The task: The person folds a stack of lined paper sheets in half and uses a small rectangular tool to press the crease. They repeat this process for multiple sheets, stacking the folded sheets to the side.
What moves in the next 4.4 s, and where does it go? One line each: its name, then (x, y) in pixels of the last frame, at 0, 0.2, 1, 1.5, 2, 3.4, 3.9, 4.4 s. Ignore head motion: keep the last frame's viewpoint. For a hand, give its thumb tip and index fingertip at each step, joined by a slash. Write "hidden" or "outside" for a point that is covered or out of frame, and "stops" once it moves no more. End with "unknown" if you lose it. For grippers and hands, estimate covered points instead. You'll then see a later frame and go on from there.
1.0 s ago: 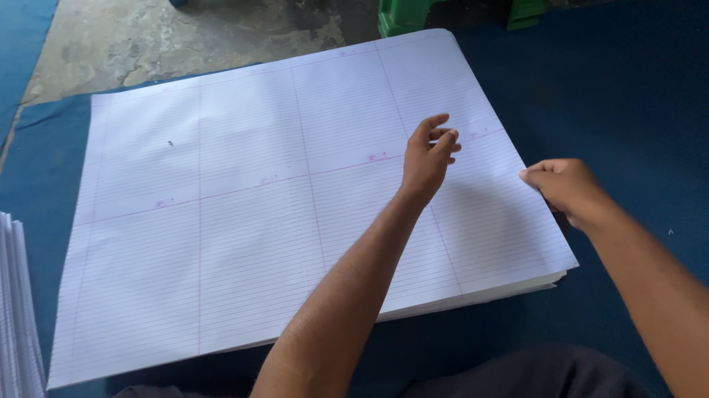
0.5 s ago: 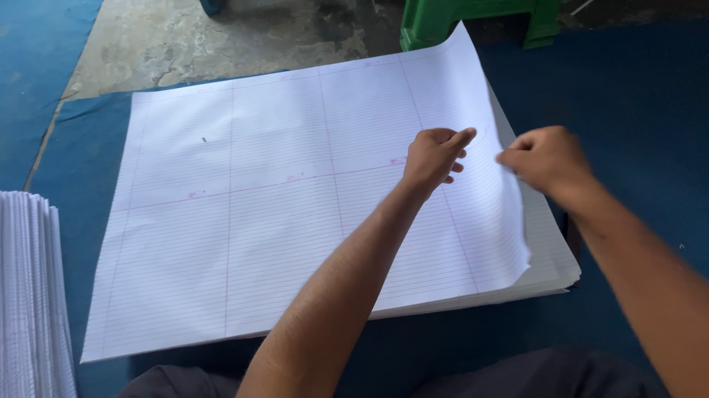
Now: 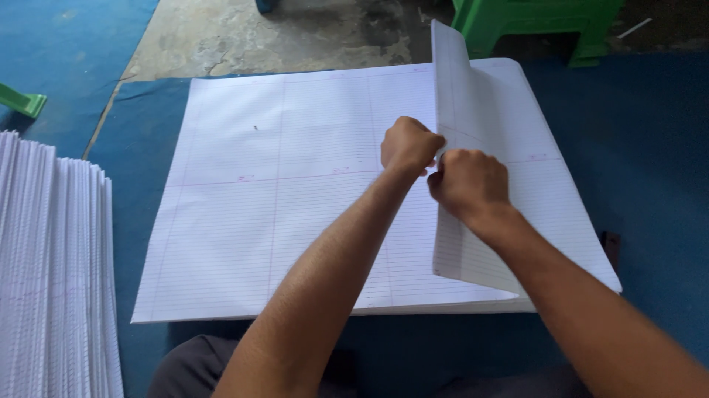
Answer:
large lined paper sheets: (338, 188) (322, 188) (300, 187) (266, 192) (243, 193) (227, 195) (233, 194) (240, 192)
left hand: (437, 143)/(434, 148) (392, 149)/(390, 154) (238, 189)/(233, 187) (187, 196)/(182, 194) (147, 200)/(143, 197) (135, 200)/(131, 201) (128, 199)/(130, 202) (161, 194)/(160, 201)
right hand: (437, 177)/(441, 178) (392, 182)/(401, 182) (352, 191)/(382, 156) (318, 194)/(348, 158) (293, 203)/(321, 160) (297, 184)/(317, 157) (301, 189)/(313, 158) (302, 190)/(314, 163)

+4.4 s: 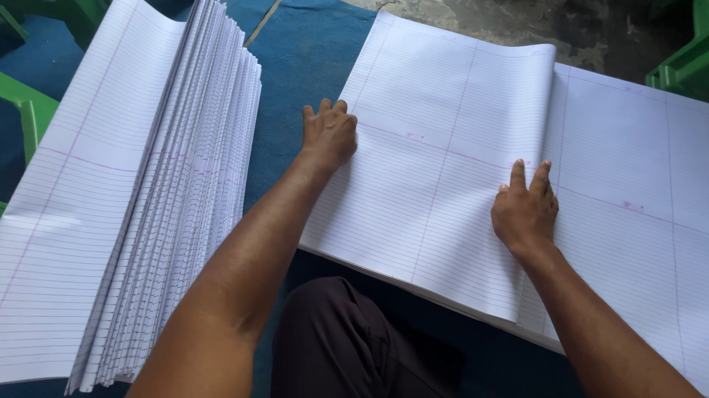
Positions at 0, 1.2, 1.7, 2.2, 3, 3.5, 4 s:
large lined paper sheets: (434, 161) (463, 173) (484, 173) (479, 172) (459, 170) (456, 170) (459, 161)
small dark rectangular creasing tool: hidden hidden outside outside (542, 229) (539, 284) (546, 185)
left hand: (354, 132)/(348, 138) (462, 192)/(440, 159) (478, 193)/(496, 145) (467, 188)/(496, 146) (452, 178)/(477, 154) (447, 176)/(473, 150) (446, 176)/(476, 134)
right hand: (504, 186)/(524, 163) outside outside outside (560, 253)/(540, 228) (556, 299)/(525, 289) (550, 201)/(535, 198)

